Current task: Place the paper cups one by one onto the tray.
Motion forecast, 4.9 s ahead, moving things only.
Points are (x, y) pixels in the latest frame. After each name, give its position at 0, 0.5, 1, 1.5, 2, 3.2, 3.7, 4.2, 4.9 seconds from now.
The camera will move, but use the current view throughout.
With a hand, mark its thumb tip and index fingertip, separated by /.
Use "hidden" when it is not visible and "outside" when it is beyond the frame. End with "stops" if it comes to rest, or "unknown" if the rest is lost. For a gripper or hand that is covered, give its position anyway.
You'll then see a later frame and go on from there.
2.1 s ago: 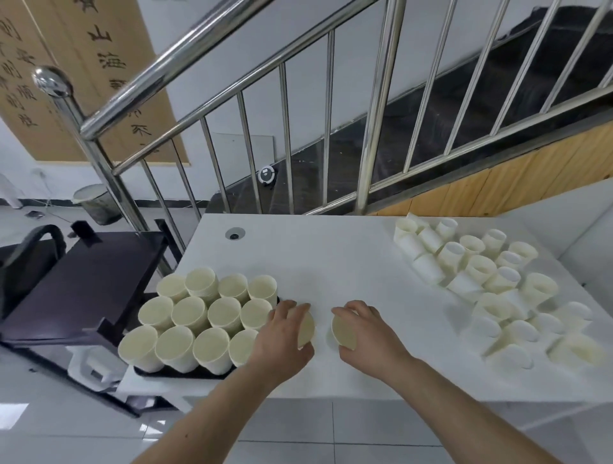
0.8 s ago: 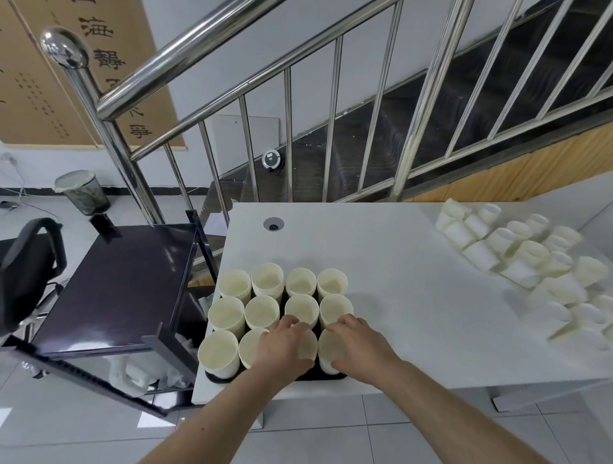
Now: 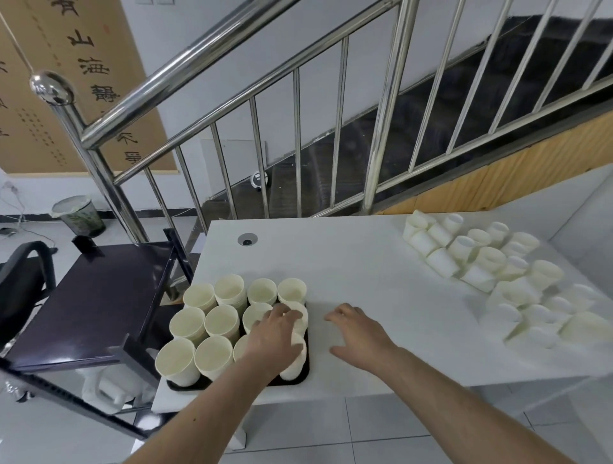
white paper cup: (507, 295) (507, 295) (507, 295) (506, 294) (497, 284) (430, 282) (434, 280) (439, 278) (441, 274)
left hand: (300, 340)/(301, 309) (436, 348)/(432, 316) (490, 312)/(486, 288) (484, 279)/(476, 265) (486, 286)/(476, 261) (436, 287)/(425, 264) (442, 288)/(429, 259) (449, 285)/(437, 259) (444, 281)/(439, 257)
right hand: (332, 342)/(326, 314) (480, 348)/(469, 314) (531, 317)/(527, 293) (503, 291)/(509, 272) (494, 279)/(493, 263) (466, 280)/(464, 262) (465, 275)/(467, 258) (472, 289)/(470, 262) (476, 280)/(464, 259)

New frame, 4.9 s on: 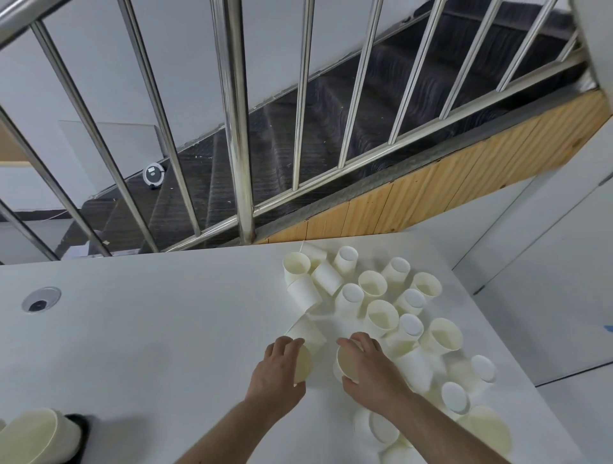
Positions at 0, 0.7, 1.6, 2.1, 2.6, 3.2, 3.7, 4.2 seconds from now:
white paper cup: (300, 364) (255, 457) outside outside outside outside outside outside
white paper cup: (349, 363) (313, 434) outside outside outside outside outside outside
left hand: (302, 375)/(303, 333) outside/(256, 422) outside outside outside outside outside outside
right hand: (346, 370)/(337, 334) outside/(295, 405) outside outside outside outside outside outside

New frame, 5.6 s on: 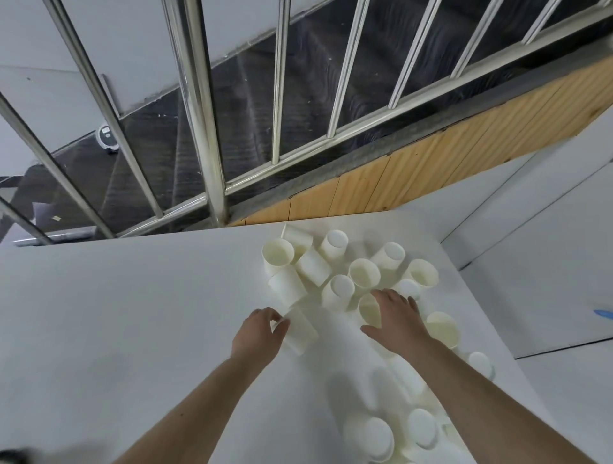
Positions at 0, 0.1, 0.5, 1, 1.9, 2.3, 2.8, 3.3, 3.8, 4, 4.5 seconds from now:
white paper cup: (298, 330) (299, 331) (291, 323) (291, 336) (285, 385) outside outside outside outside outside outside
white paper cup: (372, 311) (371, 311) (356, 323) (343, 337) (335, 374) outside outside outside outside outside outside
left hand: (286, 316)/(279, 317) (287, 316)/(282, 319) (295, 329)/(292, 330) (304, 354)/(298, 315) (290, 394)/(292, 340) outside outside outside outside outside outside
right hand: (360, 323)/(373, 287) (358, 322)/(370, 287) (346, 331)/(352, 297) (330, 350)/(336, 306) (328, 391)/(325, 336) outside/(271, 460) outside outside outside outside outside

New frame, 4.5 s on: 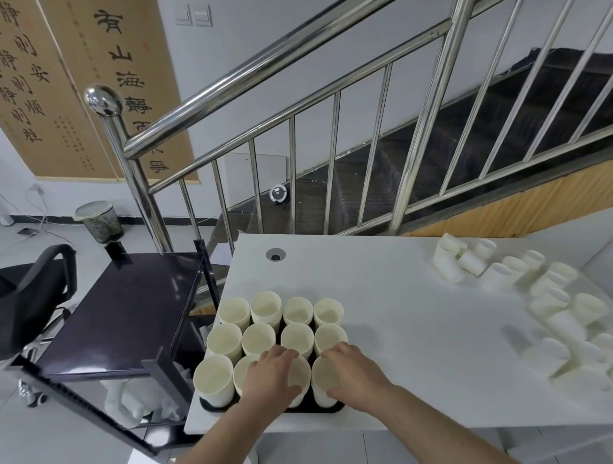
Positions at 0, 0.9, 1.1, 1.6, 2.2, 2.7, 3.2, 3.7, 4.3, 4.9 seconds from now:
white paper cup: (448, 267) (448, 267) (448, 267) (448, 267) (448, 267) (452, 269) (444, 266) (421, 260) (426, 259) (449, 278)
white paper cup: (446, 250) (446, 250) (446, 250) (446, 250) (446, 250) (446, 250) (446, 250) (444, 248) (445, 249) (472, 273)
left hand: (300, 382)/(299, 346) (435, 359)/(425, 331) (476, 363)/(464, 336) (492, 320)/(480, 302) (455, 277)/(445, 266) (447, 267)/(433, 266) (454, 261)/(438, 255) (425, 269)/(410, 247) (429, 268)/(415, 247) (451, 290)/(435, 260)
right hand: (333, 386)/(322, 349) (468, 365)/(462, 327) (511, 368)/(503, 330) (516, 332)/(510, 306) (458, 273)/(469, 264) (450, 275)/(454, 269) (450, 283)/(446, 267) (440, 251)/(443, 235) (447, 252)/(440, 238) (473, 280)/(462, 258)

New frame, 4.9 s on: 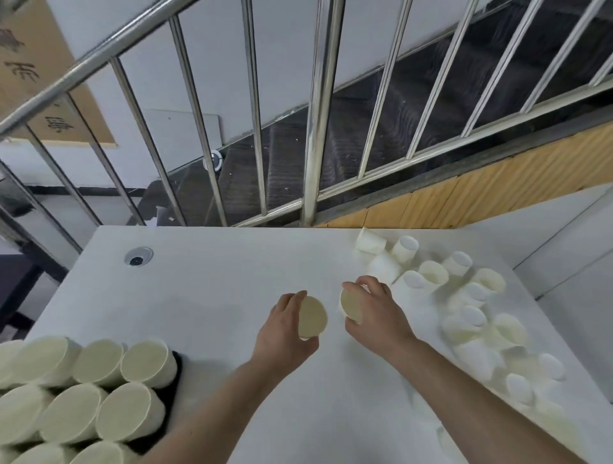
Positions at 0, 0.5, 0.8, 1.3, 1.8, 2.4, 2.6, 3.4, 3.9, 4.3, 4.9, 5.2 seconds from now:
white paper cup: (309, 318) (243, 458) outside outside outside outside outside outside outside outside hidden hidden
white paper cup: (352, 303) (312, 424) (221, 456) outside outside outside outside outside outside outside hidden hidden
left hand: (315, 331)/(304, 286) outside/(238, 402) outside/(125, 423) outside outside outside outside outside (89, 446)/(101, 395) outside/(272, 436) (395, 411)/(392, 375) (405, 390)/(403, 359)
right hand: (351, 315)/(344, 280) (306, 449)/(296, 388) outside/(197, 416) outside outside outside outside outside/(4, 386) (124, 446)/(154, 385) outside/(344, 429) (440, 437)/(450, 391) (436, 421)/(439, 375)

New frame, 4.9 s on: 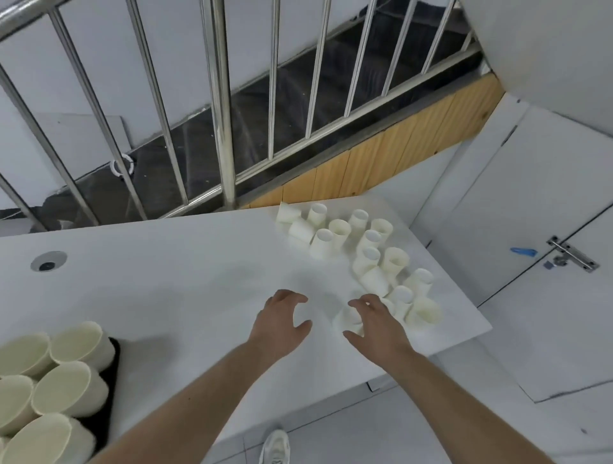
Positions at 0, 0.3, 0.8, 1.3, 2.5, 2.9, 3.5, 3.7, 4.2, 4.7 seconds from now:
white paper cup: (349, 320) (349, 320) (345, 322) (342, 289) (335, 329) (335, 329) (323, 325) (316, 321) (310, 309) (303, 312)
white paper cup: (373, 341) (373, 341) (373, 341) (373, 341) (357, 296) (344, 291) (349, 311) (344, 313) (336, 312) (337, 312)
left hand: (309, 316)/(306, 294) (319, 304)/(316, 285) (320, 319)/(315, 299) (346, 291)/(328, 269) (360, 307)/(342, 277) (359, 303)/(346, 270) (335, 339)/(325, 295) (322, 332)/(320, 301) (313, 318)/(313, 288) (308, 321)/(307, 289)
right hand: (344, 327)/(349, 296) (345, 323)/(345, 293) (349, 321)/(339, 303) (354, 284)/(345, 283) (372, 289)/(362, 288) (367, 282)/(360, 283) (368, 305)/(357, 303) (362, 308)/(351, 298) (329, 322)/(329, 287) (337, 318)/(329, 287)

